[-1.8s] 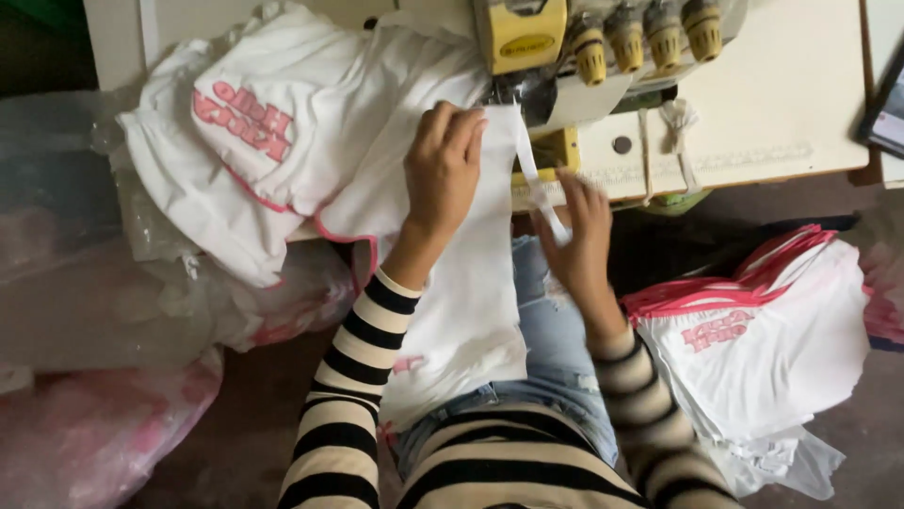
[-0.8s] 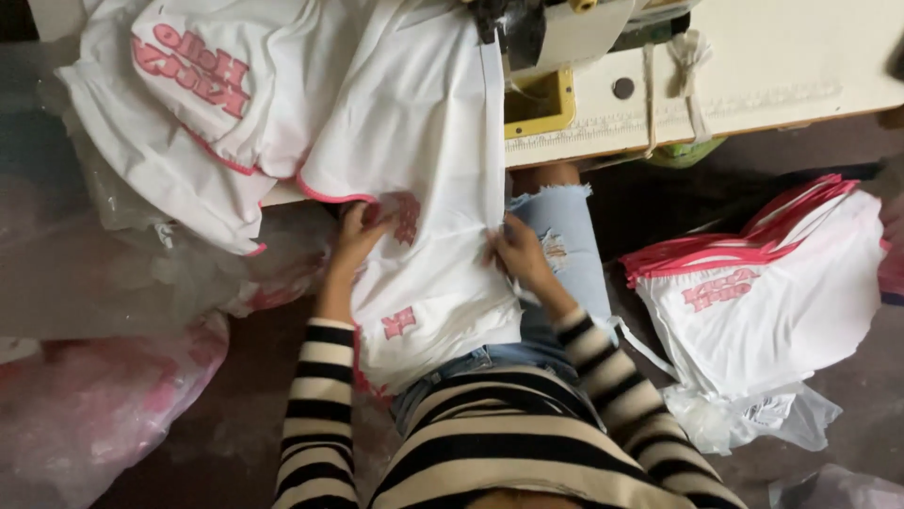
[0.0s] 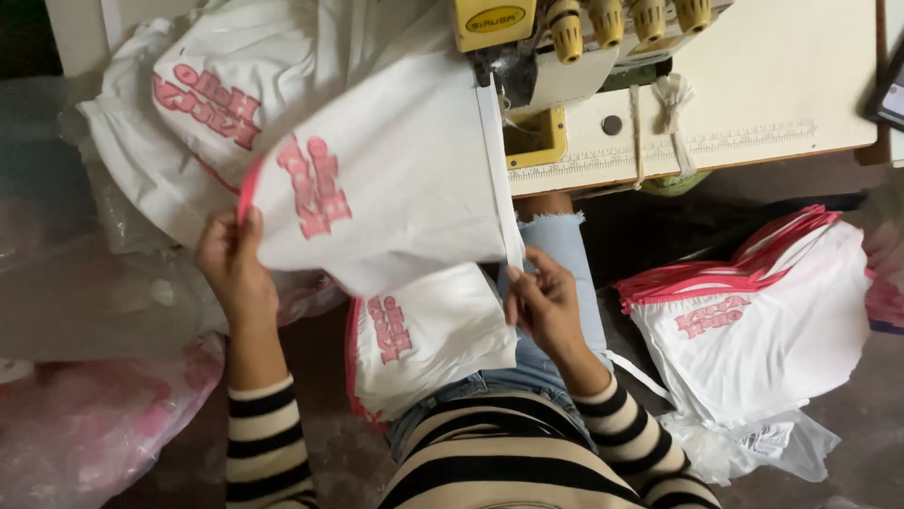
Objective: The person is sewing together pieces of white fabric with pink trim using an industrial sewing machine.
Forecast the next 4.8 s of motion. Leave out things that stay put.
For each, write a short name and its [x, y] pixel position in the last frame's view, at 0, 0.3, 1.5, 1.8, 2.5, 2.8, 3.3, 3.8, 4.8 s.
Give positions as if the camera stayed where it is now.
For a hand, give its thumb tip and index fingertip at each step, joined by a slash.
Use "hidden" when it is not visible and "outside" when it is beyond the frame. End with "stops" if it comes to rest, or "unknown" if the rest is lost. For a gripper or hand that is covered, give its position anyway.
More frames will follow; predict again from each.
white elastic strip: [501, 184] [498, 147] [507, 186] [499, 152] [512, 202] [525, 187] [525, 187] [525, 187] [511, 206]
white fabric piece with pink trim: [388, 184] [379, 147] [409, 192] [377, 155] [307, 89] [308, 99] stops
white fabric piece with pink trim: [431, 336] [431, 336] [431, 336] [431, 336] [431, 336] [431, 336] [430, 298] [343, 273] [443, 233]
left hand: [252, 209]/[251, 220] [200, 119]/[184, 109] [317, 274]/[317, 283] [271, 204]/[273, 215] [361, 140]/[344, 113] [434, 246]/[441, 245] [449, 226]/[447, 228] [389, 84]/[389, 78] [414, 197]/[414, 185]
right hand: [513, 270]/[504, 251] [498, 178]/[493, 178] [518, 278]/[510, 269] [511, 207]/[509, 191] [529, 293]/[523, 298] [581, 288]/[589, 266] [507, 284]/[509, 259] [478, 337]/[476, 321] [529, 328]/[517, 332]

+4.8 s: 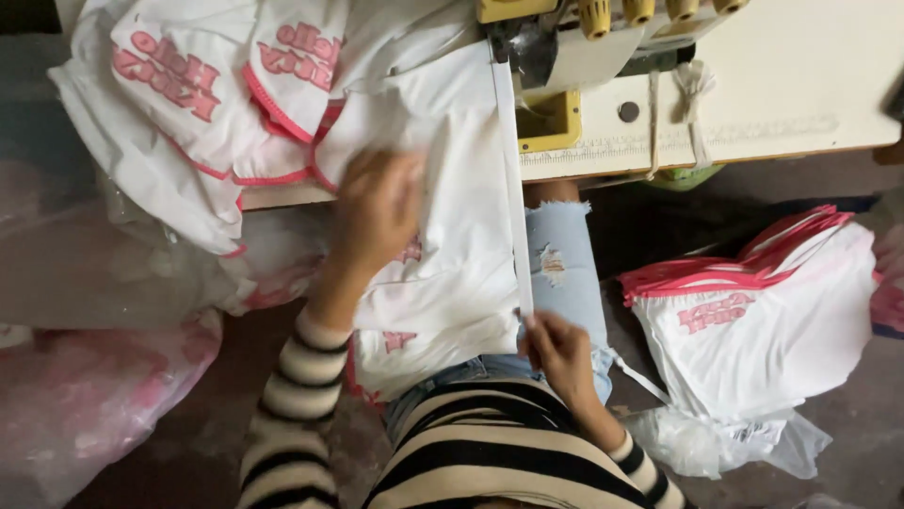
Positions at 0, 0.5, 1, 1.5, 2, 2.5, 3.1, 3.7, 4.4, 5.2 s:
white elastic strip: [514, 191] [514, 196] [514, 169] [509, 150] [516, 133] [518, 165] [503, 112] [550, 183] [542, 163] [532, 134]
white fabric piece with pink trim: [445, 205] [441, 193] [406, 153] [364, 109] [394, 118] [408, 171] [325, 90] [313, 80] stops
white fabric piece with pink trim: [431, 346] [431, 346] [431, 346] [431, 346] [431, 346] [431, 346] [431, 346] [431, 346] [427, 296] [429, 243]
left hand: [416, 176]/[416, 163] [348, 268]/[347, 274] [266, 197]/[263, 210] [170, 102]/[133, 70] [381, 222]/[366, 209] [300, 235]/[302, 246] [203, 78]/[211, 95] [392, 196]/[399, 200] [446, 208]/[443, 183] [459, 88]/[467, 58]
right hand: [526, 315]/[513, 319] [516, 318]/[517, 329] [527, 259]/[518, 240] [518, 214]/[514, 212] [510, 198]/[505, 208] [525, 259]/[514, 259] [505, 144]/[493, 157] [587, 300]/[574, 308] [495, 255]/[500, 230] [532, 162]/[542, 135]

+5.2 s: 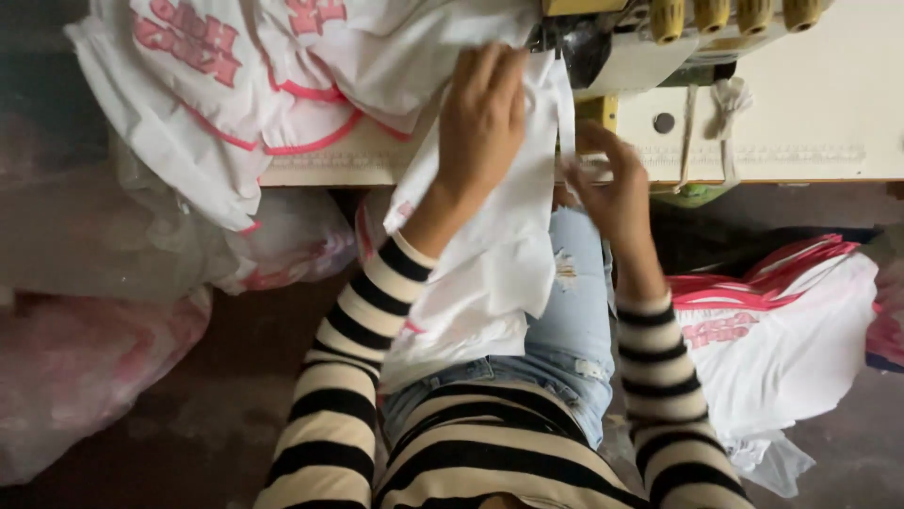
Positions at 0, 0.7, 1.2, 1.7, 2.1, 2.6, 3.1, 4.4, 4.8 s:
white elastic strip: [568, 134] [548, 186] [536, 175] [557, 162] [563, 112] [545, 162] [553, 167] [579, 183] [544, 193]
white fabric piece with pink trim: [487, 233] [499, 212] [465, 185] [445, 155] [416, 91] [418, 99] [450, 164] [348, 31] [346, 14]
white fabric piece with pink trim: hidden [534, 333] [534, 333] [534, 333] [534, 333] [534, 333] [534, 333] [534, 333] [456, 286]
left hand: [508, 79]/[522, 48] [466, 138]/[479, 117] [368, 233]/[360, 231] [305, 159]/[295, 169] [239, 11]/[237, 11] [379, 216]/[354, 204] [347, 241]/[344, 253] [382, 78]/[360, 55] [461, 233]/[462, 236]
right hand: [572, 161]/[586, 135] [550, 303]/[537, 306] [537, 284]/[532, 299] [552, 258]/[547, 239] [553, 167]/[550, 144] [544, 270]/[547, 257] [541, 271]/[528, 274] [602, 315]/[594, 316] [586, 294]/[580, 299]

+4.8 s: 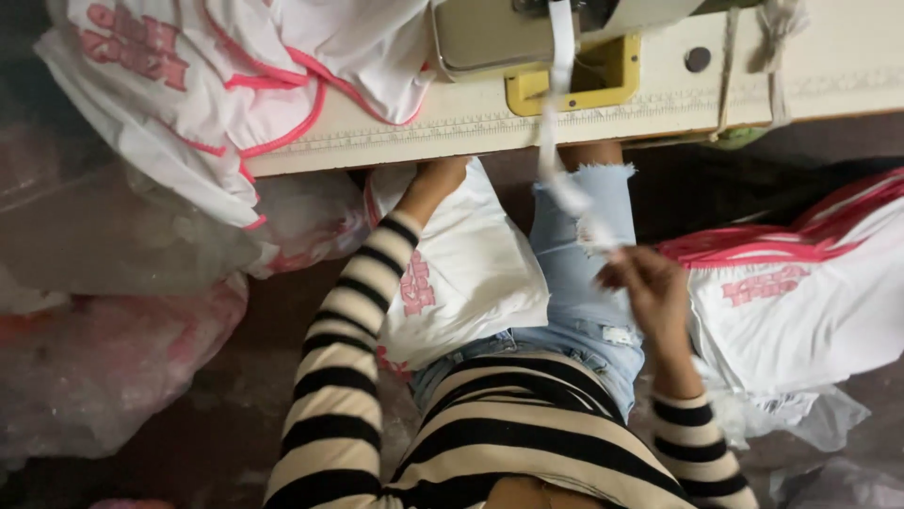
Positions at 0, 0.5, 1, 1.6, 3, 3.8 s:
white elastic strip: [554, 163] [578, 140] [578, 140] [565, 124] [561, 106] [553, 102]
white fabric piece with pink trim: [466, 269] [458, 269] [473, 190] [488, 218] [430, 114] [431, 69]
left hand: [476, 203]/[477, 205] [481, 186]/[480, 184] [484, 1]/outside [530, 65]/[550, 27] [270, 131]/[267, 145] [418, 191]/[393, 159]
right hand: [611, 262]/[605, 268] [495, 260]/[510, 208] [542, 251]/[555, 239] [571, 199]/[558, 231] [563, 194]/[554, 172] [554, 193]/[566, 175]

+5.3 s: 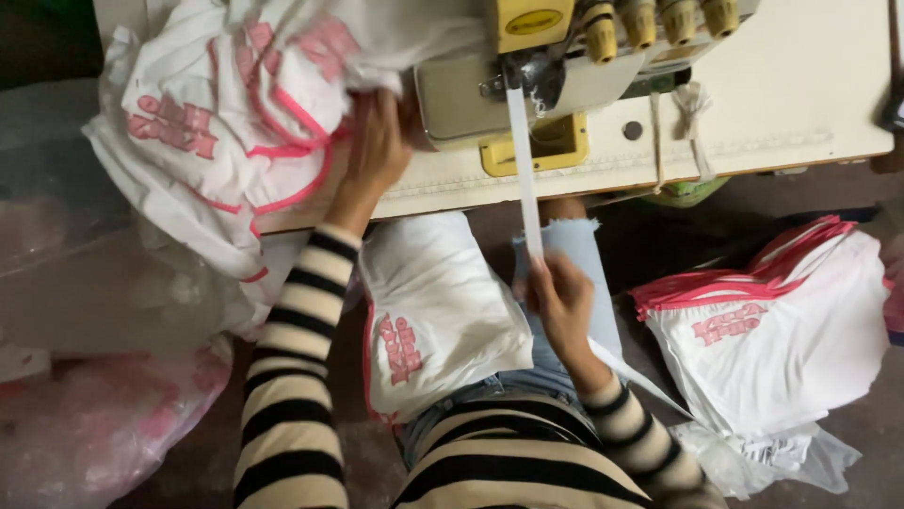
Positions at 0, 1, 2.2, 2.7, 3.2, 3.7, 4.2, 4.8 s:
white elastic strip: [525, 177] [553, 178] [553, 178] [551, 149] [517, 211] [527, 205] [530, 181] [528, 195]
white fabric piece with pink trim: [360, 49] [341, 81] [341, 81] [341, 81] [341, 81] [341, 81] [341, 81] hidden
white fabric piece with pink trim: [445, 318] [455, 316] [456, 224] [467, 250] [450, 209] [449, 219] [422, 179] [403, 136]
left hand: [387, 120]/[383, 103] [465, 253]/[467, 256] [479, 79]/[472, 82] [501, 134]/[511, 113] [411, 211]/[395, 222] [363, 305]/[363, 317] [295, 222]/[293, 233] [241, 190]/[228, 173]
right hand: [538, 260]/[528, 274] [646, 306]/[641, 283] [522, 311]/[530, 291] [563, 182]/[546, 223] [520, 328]/[515, 344] [539, 329]/[531, 333] [541, 265]/[533, 245] [547, 293]/[543, 319]

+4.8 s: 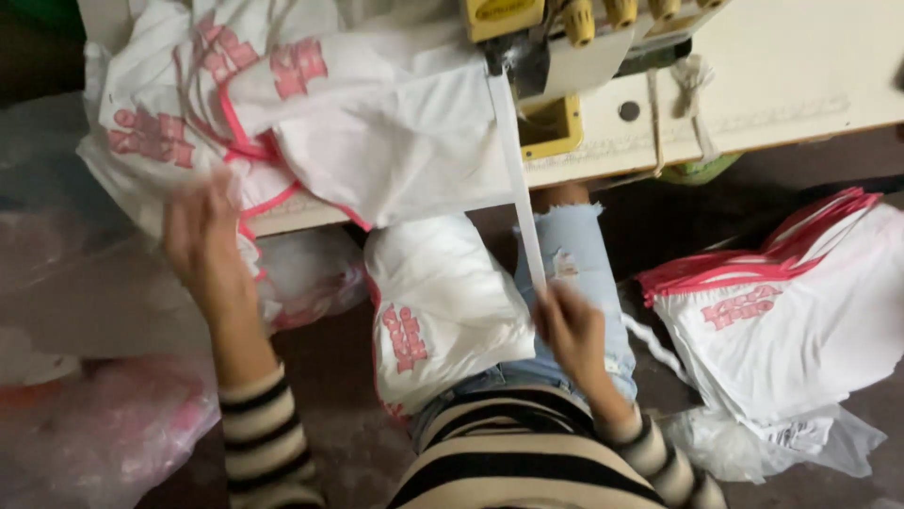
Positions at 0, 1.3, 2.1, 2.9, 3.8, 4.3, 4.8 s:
white elastic strip: [518, 184] [506, 118] [584, 200] [543, 167] [543, 167] [508, 173] [512, 183]
white fabric piece with pink trim: [388, 127] [381, 129] [311, 80] [314, 88] stops
white fabric piece with pink trim: [449, 308] [449, 308] [449, 308] [458, 302] [447, 217] [453, 239] [446, 197]
left hand: [226, 193]/[212, 176] [275, 172]/[272, 188] [231, 109]/[119, 72] [454, 227]/[463, 224] [445, 76]/[448, 72] [482, 113]/[486, 84] [384, 235]/[362, 236]
right hand: [542, 283]/[539, 309] [508, 158]/[500, 153] [656, 355]/[651, 364] [584, 282]/[579, 264] [542, 237]/[540, 209] [527, 234]/[509, 244] [521, 301]/[526, 277]

